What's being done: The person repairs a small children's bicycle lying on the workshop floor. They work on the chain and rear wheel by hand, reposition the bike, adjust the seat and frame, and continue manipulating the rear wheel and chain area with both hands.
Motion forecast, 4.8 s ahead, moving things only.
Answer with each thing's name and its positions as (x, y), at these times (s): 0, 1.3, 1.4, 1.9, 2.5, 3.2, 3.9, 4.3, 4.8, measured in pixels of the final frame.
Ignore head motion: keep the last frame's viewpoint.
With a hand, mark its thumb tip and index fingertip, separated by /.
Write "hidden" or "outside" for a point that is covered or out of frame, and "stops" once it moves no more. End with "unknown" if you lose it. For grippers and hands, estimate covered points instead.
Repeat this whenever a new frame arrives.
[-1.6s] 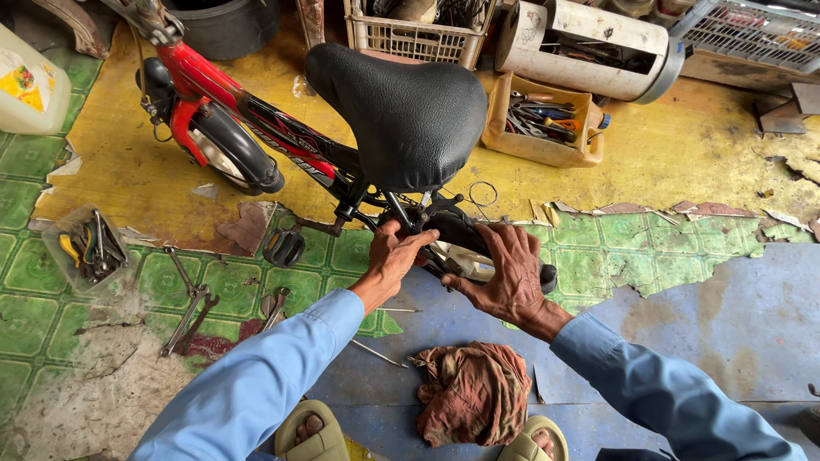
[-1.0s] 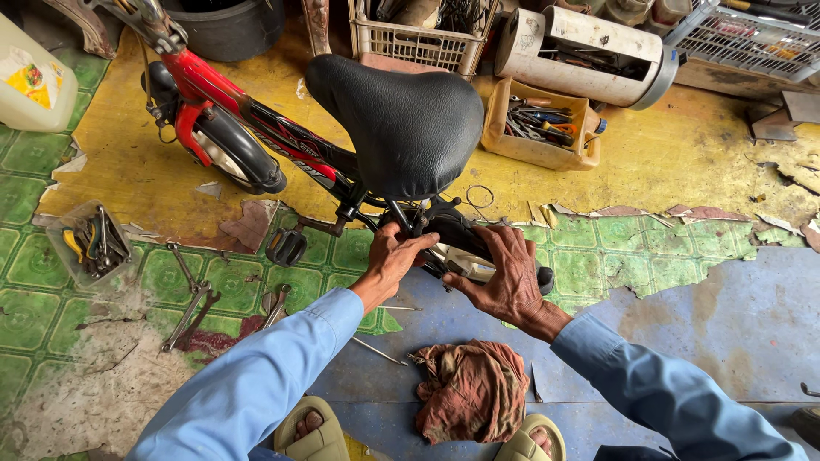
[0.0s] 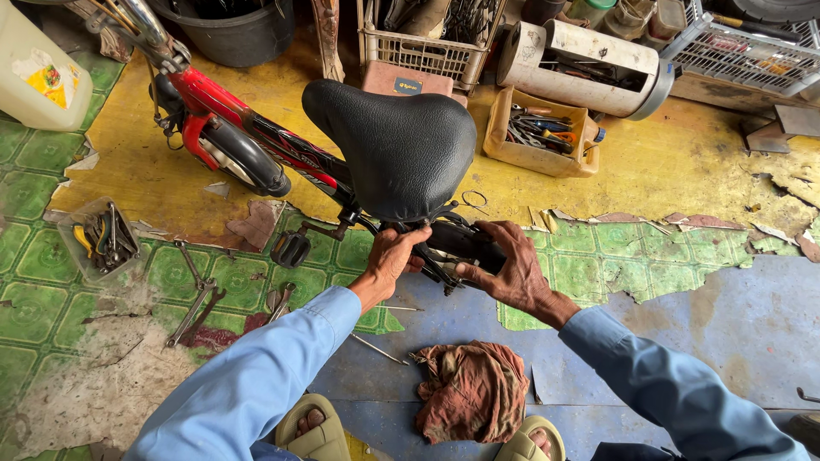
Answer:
left hand: (427, 229)/(423, 237) (419, 224)/(420, 238) (420, 223)/(421, 238) (419, 223)/(422, 235) (442, 249)/(424, 235) (431, 233)/(424, 234) (420, 218)/(421, 229) (418, 215)/(418, 231) (414, 205)/(406, 210)
right hand: (458, 272)/(479, 223) (485, 263)/(495, 211) (486, 265)/(496, 213) (472, 267)/(488, 215) (463, 271)/(485, 217) (459, 271)/(483, 215) (466, 265)/(485, 212) (464, 269)/(482, 216) (464, 272)/(479, 223)

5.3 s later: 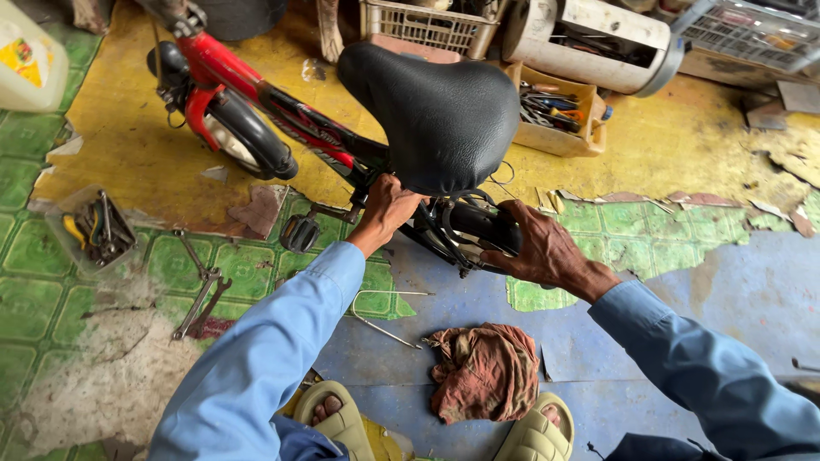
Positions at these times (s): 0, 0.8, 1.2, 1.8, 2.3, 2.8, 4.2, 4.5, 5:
left hand: (428, 191)/(415, 204) (429, 193)/(415, 177) (422, 186)/(402, 180) (428, 178)/(424, 188) (435, 176)/(432, 193) (429, 186)/(429, 192) (426, 190)/(434, 177) (435, 177)/(434, 194) (436, 180)/(438, 192)
right hand: (486, 257)/(500, 208) (507, 232)/(512, 186) (505, 246)/(505, 204) (491, 244)/(501, 199) (480, 251)/(504, 202) (478, 259)/(501, 204) (479, 259)/(499, 204) (483, 261)/(506, 202) (487, 265)/(509, 205)

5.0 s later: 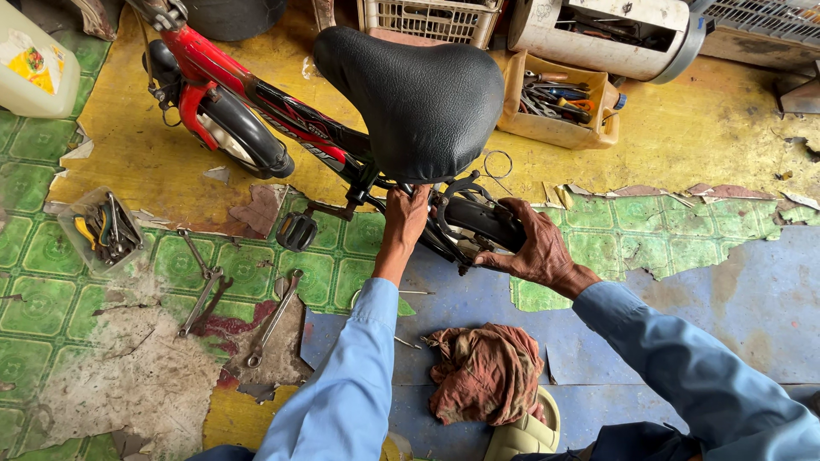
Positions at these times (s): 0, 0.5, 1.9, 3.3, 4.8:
red and black children's bicycle: (359, 149) (358, 150) (357, 147) (376, 144) (361, 155)
small steel wrench: (195, 252) (195, 252) (195, 252) (203, 269) (506, 165)
black brake caliper with cable: (454, 192) (454, 192) (454, 192) hidden (471, 186)
left hand: (429, 177)/(433, 189) (419, 188)/(426, 176) (431, 173)/(429, 206) (428, 177)/(432, 194) (434, 187)/(421, 194)
right hand: (479, 265)/(503, 203) (515, 171)/(520, 153) (426, 323)/(418, 310) (265, 277)/(259, 259) (489, 184)/(490, 170)

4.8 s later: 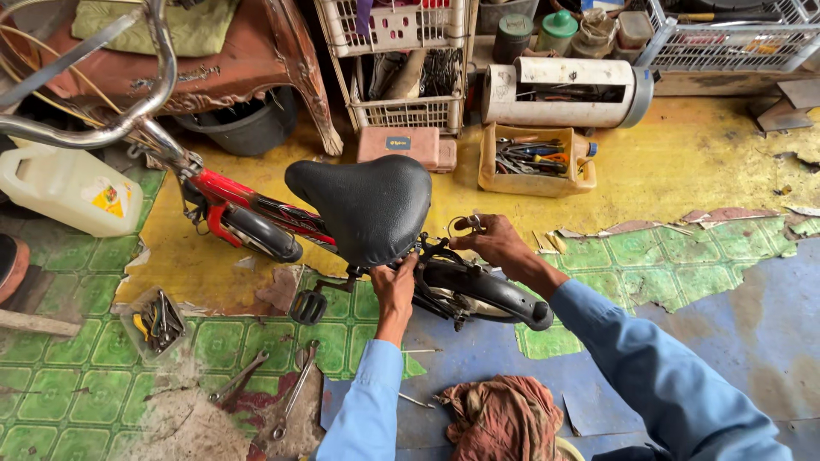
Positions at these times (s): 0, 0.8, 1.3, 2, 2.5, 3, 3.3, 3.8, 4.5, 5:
small steel wrench: (473, 225) (462, 231) (471, 245) (486, 268) (484, 267) (485, 279) (487, 285) hidden hidden hidden
left hand: (415, 252)/(404, 260) (418, 250)/(407, 261) (421, 249)/(409, 254) (424, 243)/(407, 244) (428, 250)/(420, 248) (436, 250)/(424, 252) (433, 248)/(416, 255) (431, 254)/(419, 254) (433, 253)/(422, 259) (432, 253)/(420, 261)
right hand: (456, 244)/(461, 231) (451, 248)/(455, 241) (450, 204)/(457, 207) (461, 294)/(439, 256) (458, 302)/(439, 261) (456, 294)/(439, 258) (459, 303)/(436, 260) (463, 278)/(472, 260) (454, 274)/(447, 268) (447, 271)/(444, 270)

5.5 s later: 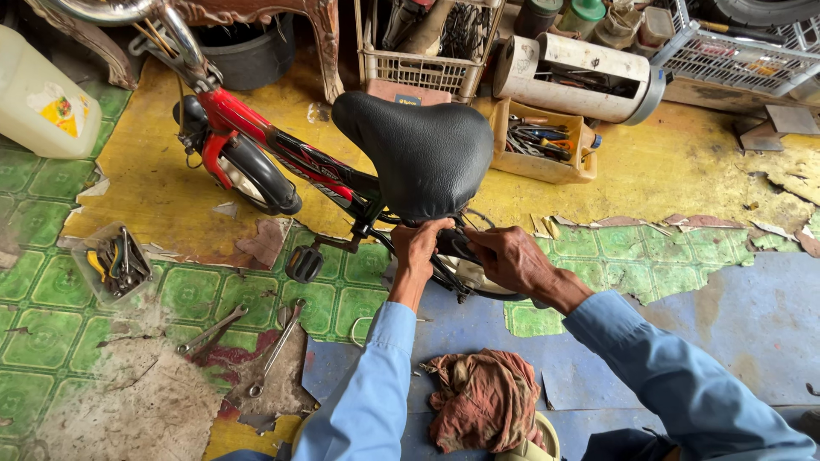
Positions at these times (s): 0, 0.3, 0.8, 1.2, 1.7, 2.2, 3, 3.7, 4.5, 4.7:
black brake caliper with cable: (464, 230) (468, 225) (474, 215) (476, 216) (477, 215) (466, 225) (467, 222) (463, 225) hidden hidden
left hand: (450, 221)/(439, 227) (450, 221)/(438, 225) (452, 221)/(438, 213) (452, 222)/(439, 213) (453, 219)/(443, 210) (449, 216)/(440, 219) (450, 219)/(438, 215) (450, 219)/(438, 220) (441, 222)/(434, 221) (431, 219)/(424, 222)
right hand: (475, 247)/(464, 232) (484, 247)/(463, 226) (480, 241)/(468, 228) (480, 242)/(472, 234) (469, 252)/(470, 254) (472, 249)/(467, 242) (468, 241)/(474, 250) (477, 247)/(467, 234) (489, 205)/(493, 209) (475, 205)/(477, 205)

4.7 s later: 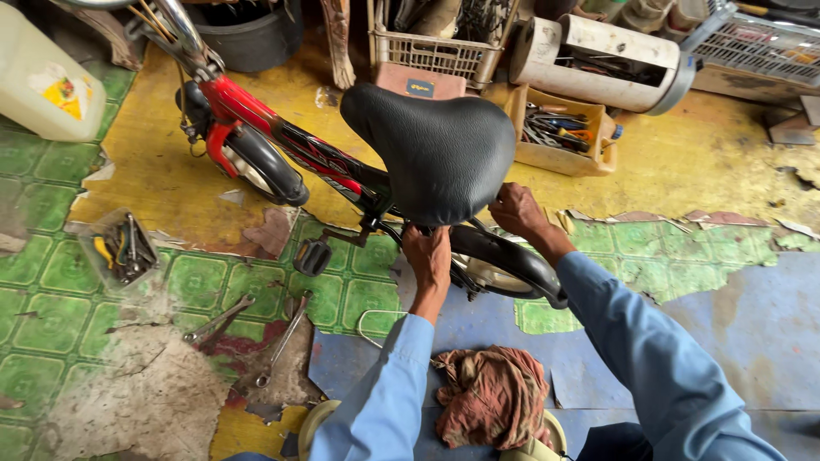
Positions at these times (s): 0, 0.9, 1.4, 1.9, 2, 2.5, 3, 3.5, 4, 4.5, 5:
small steel wrench: hidden hidden (471, 256) (460, 281) (460, 279) (507, 236) (506, 244) (502, 246) (504, 236) (499, 213) (509, 206)
left hand: (443, 215)/(435, 217) (437, 220)/(432, 213) (446, 209)/(426, 213) (458, 208)/(455, 212) (459, 207)/(456, 212) (457, 208)/(456, 209) (456, 206)/(460, 213) (456, 206)/(459, 216) (455, 206)/(457, 216) (457, 206)/(455, 216) (458, 206)/(450, 203)
right hand: (490, 200)/(491, 199) (479, 189)/(483, 185) (489, 249)/(480, 238) (478, 281)/(463, 252) (474, 285)/(461, 260) (500, 252)/(508, 229) (499, 246)/(498, 242) (494, 251)/(494, 244) (503, 245)/(495, 236) (500, 232)/(490, 226) (519, 216)/(514, 209)

